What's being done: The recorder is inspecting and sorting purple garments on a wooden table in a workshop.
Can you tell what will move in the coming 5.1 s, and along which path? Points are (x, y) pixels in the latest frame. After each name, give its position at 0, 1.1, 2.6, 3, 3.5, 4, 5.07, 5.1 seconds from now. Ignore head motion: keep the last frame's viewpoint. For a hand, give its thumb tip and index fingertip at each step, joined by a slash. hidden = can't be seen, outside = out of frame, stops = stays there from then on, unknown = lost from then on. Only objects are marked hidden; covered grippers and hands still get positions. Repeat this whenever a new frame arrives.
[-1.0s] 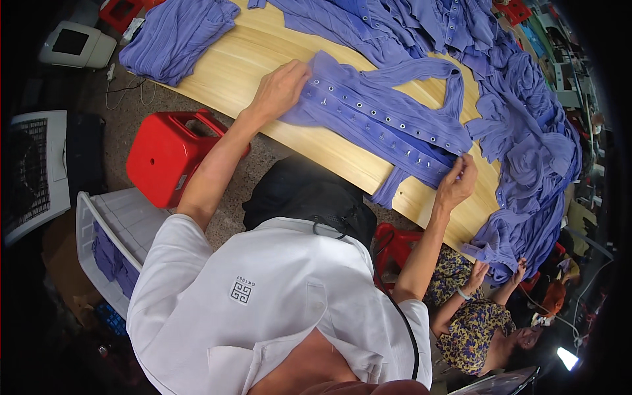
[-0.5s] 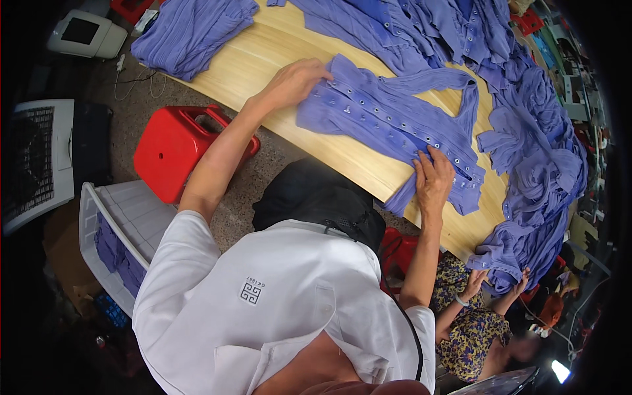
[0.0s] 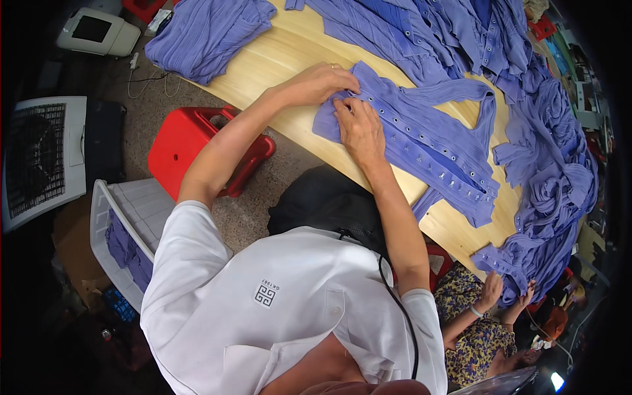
left hand: (343, 92)/(355, 90) (355, 99)/(356, 96) (320, 106)/(330, 97) (342, 100)/(347, 96) (345, 101)/(350, 97) (344, 98)/(348, 95) (353, 120)/(347, 115) (356, 120)/(349, 117)
right hand: (335, 118)/(336, 104) (344, 113)/(341, 104) (345, 124)/(348, 114) (349, 117)/(351, 108) (354, 107)/(358, 104) (351, 105)/(357, 105) (367, 130)/(367, 120) (368, 130)/(368, 122)

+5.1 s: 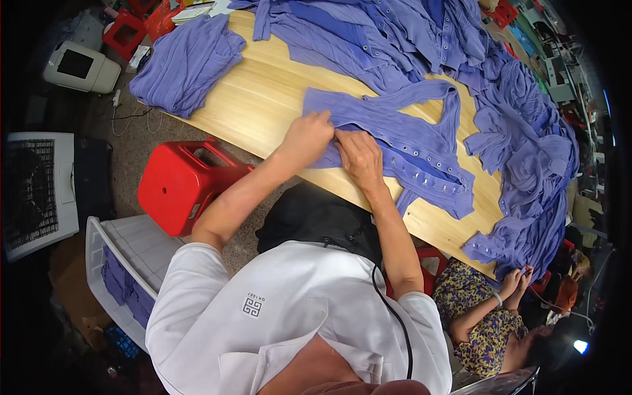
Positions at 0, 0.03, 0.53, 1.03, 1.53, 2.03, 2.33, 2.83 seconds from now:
left hand: (327, 137)/(320, 133) (330, 136)/(322, 134) (332, 128)/(335, 123) (335, 129)/(337, 125) (336, 130)/(337, 126) (334, 128)/(336, 124) stops

